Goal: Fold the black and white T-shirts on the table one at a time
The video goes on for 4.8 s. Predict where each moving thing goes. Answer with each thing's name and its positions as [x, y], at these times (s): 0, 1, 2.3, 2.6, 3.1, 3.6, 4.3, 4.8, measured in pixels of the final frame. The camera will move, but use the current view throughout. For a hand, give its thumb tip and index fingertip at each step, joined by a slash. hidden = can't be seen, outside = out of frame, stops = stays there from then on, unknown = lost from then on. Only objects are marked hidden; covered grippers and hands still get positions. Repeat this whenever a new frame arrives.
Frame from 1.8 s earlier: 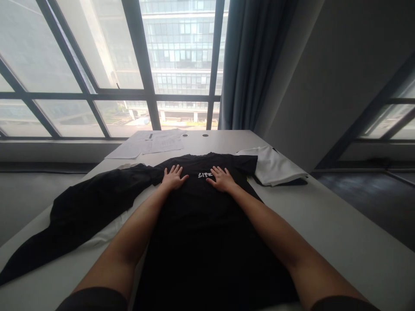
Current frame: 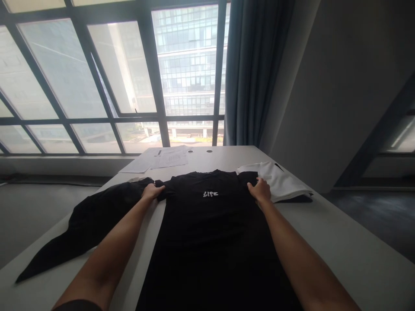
black T-shirt with white and yellow print: [211, 232] [227, 234] [230, 241] [226, 236] [225, 234] [223, 233] [227, 238] [217, 223]
left hand: [165, 186]/[158, 186] [211, 186]/[209, 184] [231, 263]/[231, 258] [198, 188]/[199, 183] [195, 175]/[197, 172] [200, 175]/[198, 172] [208, 197]/[202, 188] [200, 187]/[196, 181]
right hand: [250, 182]/[257, 177] [249, 184]/[250, 180] [223, 195]/[222, 191] [219, 194]/[217, 190] [222, 187]/[220, 188] [225, 191]/[221, 187] [222, 192]/[223, 186] unknown

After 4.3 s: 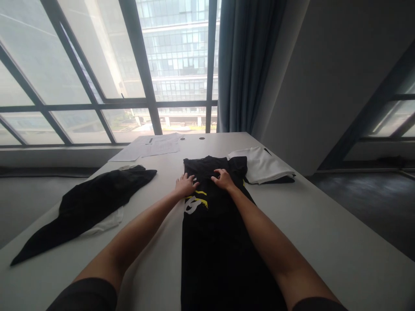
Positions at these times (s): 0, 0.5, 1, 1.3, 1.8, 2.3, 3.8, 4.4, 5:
black T-shirt with white and yellow print: [217, 218] [208, 205] [203, 195] [205, 190] [204, 195] [204, 196] [207, 204] [197, 208] [198, 206]
left hand: [199, 182]/[194, 174] [191, 173]/[188, 168] [187, 174]/[186, 168] [190, 196]/[190, 186] [185, 247]/[189, 226] [168, 243]/[179, 239] [184, 193]/[185, 187] [182, 188]/[185, 186] [183, 188]/[185, 187]

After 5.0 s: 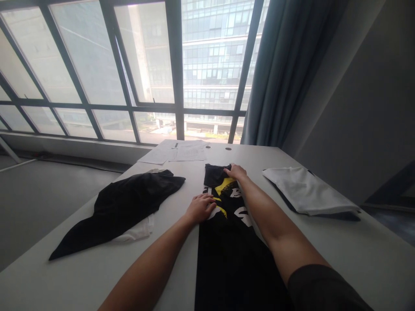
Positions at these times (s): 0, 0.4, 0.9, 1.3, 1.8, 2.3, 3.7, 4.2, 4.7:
left hand: [216, 204]/[217, 202] [216, 204]/[217, 203] [215, 204]/[217, 203] [216, 204]/[218, 202] [219, 210]/[219, 202] [218, 210]/[219, 202] [225, 219]/[223, 206] [242, 223]/[239, 224] [226, 237]/[226, 239]
right hand: [225, 171]/[230, 167] [220, 174]/[225, 171] [216, 167]/[217, 163] [220, 171]/[224, 168] [213, 173]/[215, 169] [206, 180]/[208, 182] [221, 192]/[221, 184] [253, 241]/[265, 245] [218, 267]/[229, 265]

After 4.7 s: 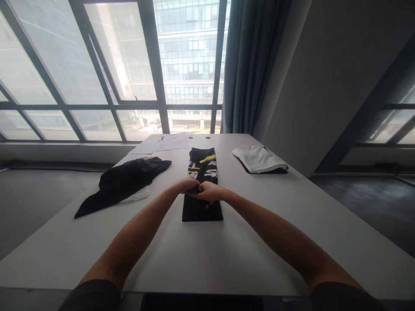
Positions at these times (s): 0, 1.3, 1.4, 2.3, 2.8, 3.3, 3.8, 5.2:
black T-shirt with white and yellow print: [203, 180] [206, 183] [207, 183] [208, 186] [206, 185] [205, 190] [205, 195] [206, 191]
left hand: [200, 188]/[200, 189] [210, 210]/[202, 209] [210, 209]/[202, 209] [210, 168]/[210, 164] [202, 158]/[198, 155] [201, 165]/[196, 162] [195, 160]/[193, 160] [203, 159]/[199, 154]
right hand: [193, 200]/[200, 197] [219, 210]/[223, 205] [219, 213]/[223, 210] [209, 182]/[211, 174] [207, 183]/[210, 176] [206, 194]/[210, 184] [208, 163]/[209, 162] [204, 160]/[208, 156]

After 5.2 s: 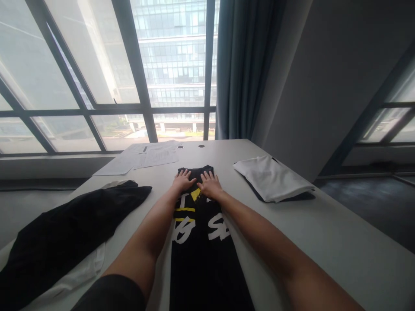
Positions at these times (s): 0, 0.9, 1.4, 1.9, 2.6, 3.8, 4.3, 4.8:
black T-shirt with white and yellow print: [201, 229] [203, 239] [201, 244] [196, 221] [196, 232] [199, 240] [200, 227] [200, 226]
left hand: [196, 179]/[190, 172] [198, 262]/[198, 236] [195, 293]/[192, 253] [188, 248]/[187, 227] [183, 274]/[181, 275] [182, 222]/[178, 222] [188, 228]/[187, 213] [184, 219]/[183, 209]
right hand: [197, 183]/[202, 175] [210, 253]/[206, 230] [215, 284]/[210, 248] [208, 241]/[205, 222] [232, 277]/[225, 270] [215, 214]/[212, 207] [214, 217]/[210, 201] [216, 218]/[215, 211]

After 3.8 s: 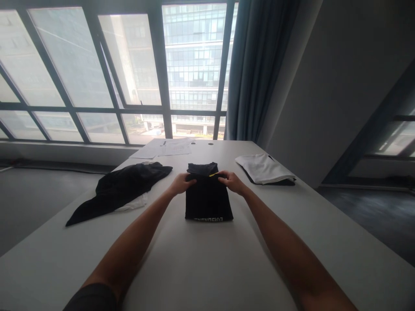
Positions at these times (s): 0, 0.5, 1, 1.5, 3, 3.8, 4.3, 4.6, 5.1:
black T-shirt with white and yellow print: [206, 193] [206, 191] [206, 192] [205, 189] [206, 193] [204, 192] [204, 192] [204, 186] [203, 184]
left hand: [197, 180]/[194, 182] [199, 189]/[198, 181] [196, 186]/[195, 182] [187, 177]/[188, 172] [194, 207]/[195, 209] [200, 189]/[196, 181] [193, 179]/[193, 177] [191, 170]/[193, 171] [190, 166]/[191, 165]
right hand: [217, 179]/[215, 176] [216, 187]/[215, 177] [218, 189]/[217, 185] [215, 179]/[213, 172] [227, 211]/[227, 214] [211, 184]/[215, 178] [213, 173]/[210, 172] [215, 170]/[213, 170] [216, 167]/[214, 167]

